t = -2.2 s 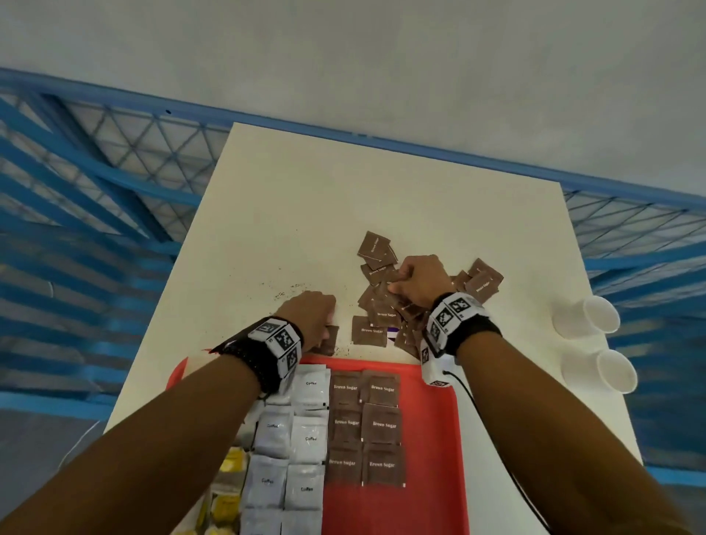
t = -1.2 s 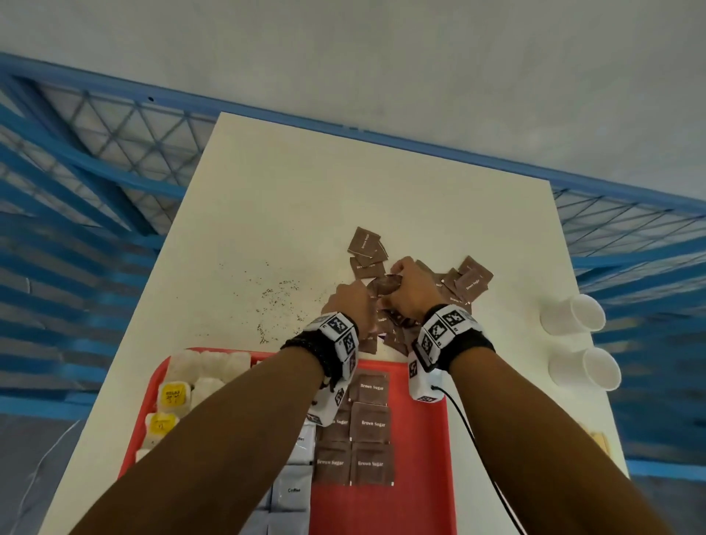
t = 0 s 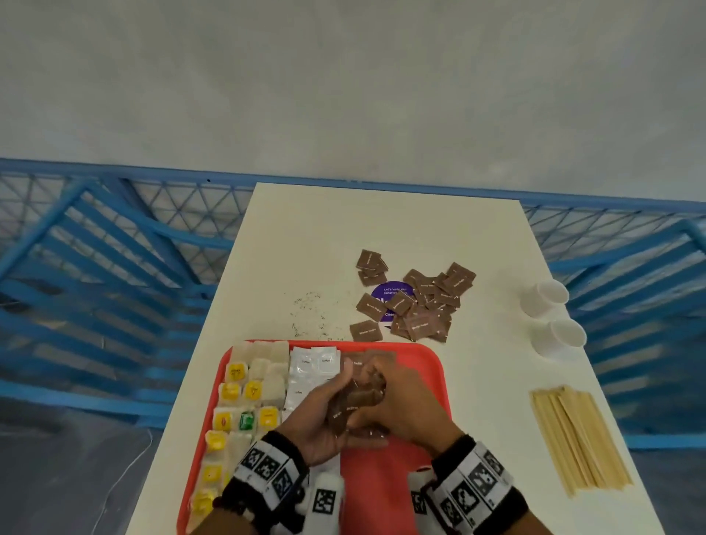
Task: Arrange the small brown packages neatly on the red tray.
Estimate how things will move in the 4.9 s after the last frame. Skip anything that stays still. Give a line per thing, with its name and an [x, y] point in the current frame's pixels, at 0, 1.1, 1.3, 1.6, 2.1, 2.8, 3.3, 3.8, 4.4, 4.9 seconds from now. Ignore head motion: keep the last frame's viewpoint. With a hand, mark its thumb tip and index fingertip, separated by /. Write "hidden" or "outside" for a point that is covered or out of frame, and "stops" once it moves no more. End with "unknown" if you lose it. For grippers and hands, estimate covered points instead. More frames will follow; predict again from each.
first bunch of brown sugar packets: [356, 403] [337, 479] [332, 491] [326, 483] [289, 481] [356, 434] [335, 418] [343, 425] [343, 400] [339, 461]
brown sugar packet: hidden [376, 480] [375, 487] [366, 478] [357, 453] stops
brown sugar packet: hidden hidden hidden hidden hidden hidden [377, 433] [399, 397] [383, 406] [395, 455]
left hand: [356, 366]/[388, 386] [369, 477]/[360, 483] [363, 491]/[353, 498] [356, 485]/[345, 490] [318, 473]/[312, 485] [371, 404]/[388, 415] [366, 409]/[363, 416] [372, 418]/[372, 429] [367, 388]/[368, 396] [359, 471]/[356, 473]
right hand: [351, 427]/[360, 390] [382, 457]/[390, 468] [388, 457]/[395, 474] [379, 471]/[386, 477] [369, 448]/[378, 465] [365, 439]/[376, 452] [396, 409]/[392, 415] [408, 387]/[406, 404] [390, 394]/[383, 405] [405, 453]/[410, 456]

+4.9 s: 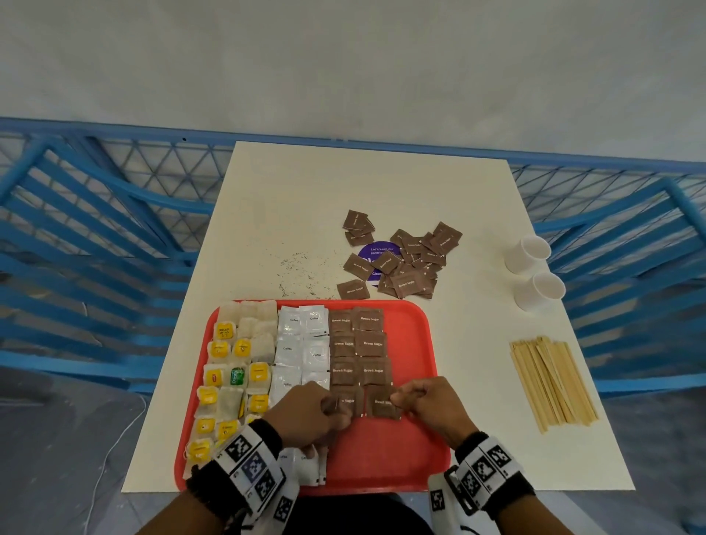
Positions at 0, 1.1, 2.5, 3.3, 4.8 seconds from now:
first bunch of brown sugar packets: [329, 408] [334, 380] [288, 410] [342, 381] hidden
brown sugar packet: hidden [367, 376] [347, 433] stops
brown sugar packet: hidden hidden hidden [352, 371] [381, 431]
left hand: [348, 416]/[346, 418] [351, 353]/[367, 366] [304, 378]/[312, 405] [338, 344]/[366, 357] [347, 452]/[360, 456]
right hand: [392, 400]/[396, 403] [367, 374]/[375, 381] [351, 425]/[368, 440] [328, 403]/[339, 364] [391, 425]/[400, 431]

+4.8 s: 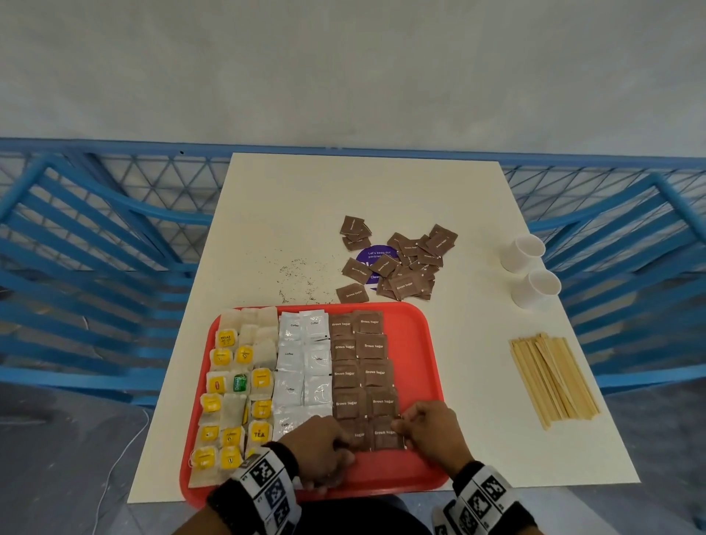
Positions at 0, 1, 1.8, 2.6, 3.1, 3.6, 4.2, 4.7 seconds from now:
first bunch of brown sugar packets: hidden [338, 405] [320, 409] [287, 430] [305, 430] hidden hidden hidden
brown sugar packet: hidden [359, 376] [365, 401] [362, 453] [356, 458] stops
brown sugar packet: hidden hidden hidden hidden hidden [365, 398] [380, 409] [382, 413]
left hand: [351, 454]/[364, 458] [362, 396]/[360, 402] [348, 400]/[341, 409] [297, 412]/[302, 410] [299, 422]/[317, 397] [348, 374]/[356, 380] [363, 385]/[365, 396] [364, 389]/[367, 398]
right hand: [394, 426]/[403, 432] [364, 364]/[367, 379] [349, 418]/[366, 415] [369, 454]/[369, 463] [353, 456]/[370, 442] [374, 383]/[374, 406] [386, 418]/[389, 413] [390, 414]/[384, 403]

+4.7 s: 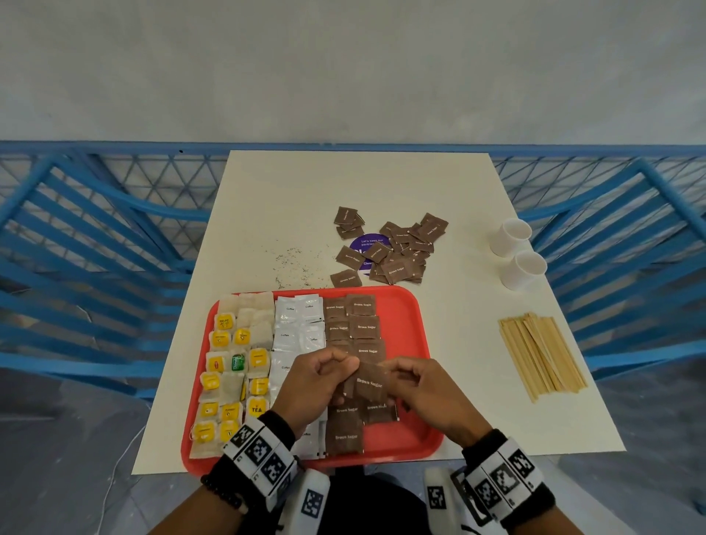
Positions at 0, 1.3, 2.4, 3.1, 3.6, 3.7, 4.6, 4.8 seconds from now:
brown sugar packet: [372, 383] [382, 439] [384, 433] stops
second bunch of brown sugar packets: hidden [395, 265] [388, 264] [407, 260] [414, 261] [413, 261] [402, 229] [392, 237]
left hand: [354, 359]/[357, 367] [351, 418]/[352, 419] [351, 278]/[346, 259] [364, 276]/[352, 274] [339, 246]/[335, 243] [338, 242]/[336, 240] [374, 213]/[388, 242] [387, 228]/[389, 238]
right hand: [378, 381]/[373, 372] [386, 402]/[407, 401] [388, 265]/[420, 264] [411, 263]/[413, 261] [424, 260]/[424, 260] [424, 260]/[423, 263] [414, 231]/[407, 232] [402, 238]/[395, 246]

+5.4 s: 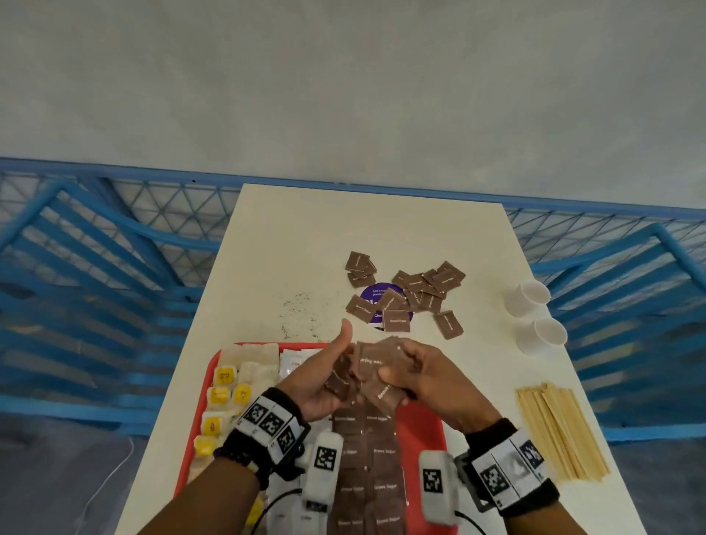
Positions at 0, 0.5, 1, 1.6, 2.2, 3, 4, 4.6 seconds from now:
second bunch of brown sugar packets: [373, 370] [347, 446] [335, 427] [332, 442] [317, 415] [273, 431] [332, 424] [320, 422]
brown sugar packet: hidden hidden [373, 437] [377, 437] [364, 408] [345, 363] stops
brown sugar packet: hidden hidden hidden hidden hidden hidden [363, 421] [353, 387]
left hand: [355, 324]/[386, 355] [378, 408]/[390, 419] [361, 405]/[365, 414] [362, 435]/[355, 449] [348, 404]/[341, 419] [297, 403]/[301, 421] [339, 383]/[352, 403] [351, 403]/[335, 420]
right hand: [381, 368]/[375, 352] [349, 452]/[350, 407] [380, 413]/[382, 431] [378, 424]/[373, 427] [371, 381]/[373, 409] [351, 360]/[360, 363] [368, 407]/[367, 409] [371, 370]/[367, 372]

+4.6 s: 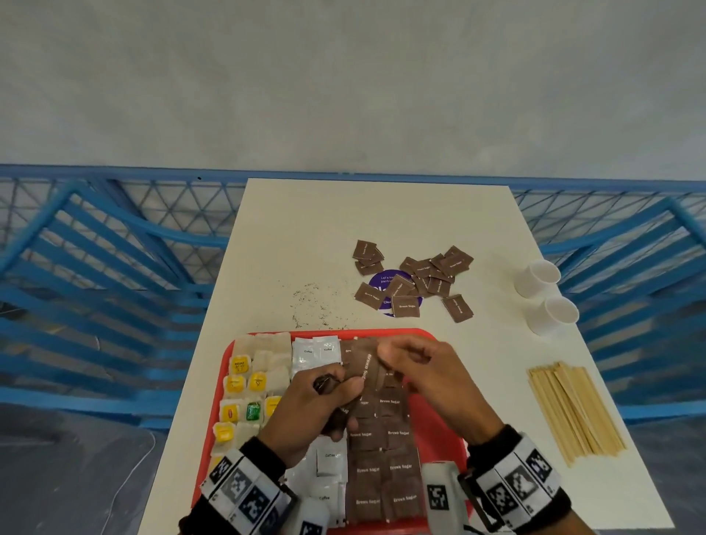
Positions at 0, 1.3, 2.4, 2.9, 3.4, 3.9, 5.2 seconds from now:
second bunch of brown sugar packets: [334, 402] [317, 408] [317, 396] [340, 399] [337, 420] [325, 411] [306, 415]
brown sugar packet: [365, 366] [387, 355] [381, 348] stops
brown sugar packet: hidden hidden hidden [374, 388] [378, 407] [373, 415] [359, 372]
left hand: [363, 383]/[349, 399] [339, 380]/[338, 392] [324, 369]/[344, 371] [362, 375]/[361, 391] [371, 405]/[361, 420] [358, 409]/[348, 416] [311, 388]/[331, 392]
right hand: [382, 350]/[379, 352] [395, 354]/[393, 360] [385, 336]/[382, 337] [387, 373]/[391, 396] [384, 396]/[382, 405] [364, 382]/[383, 407] [367, 358]/[383, 359]

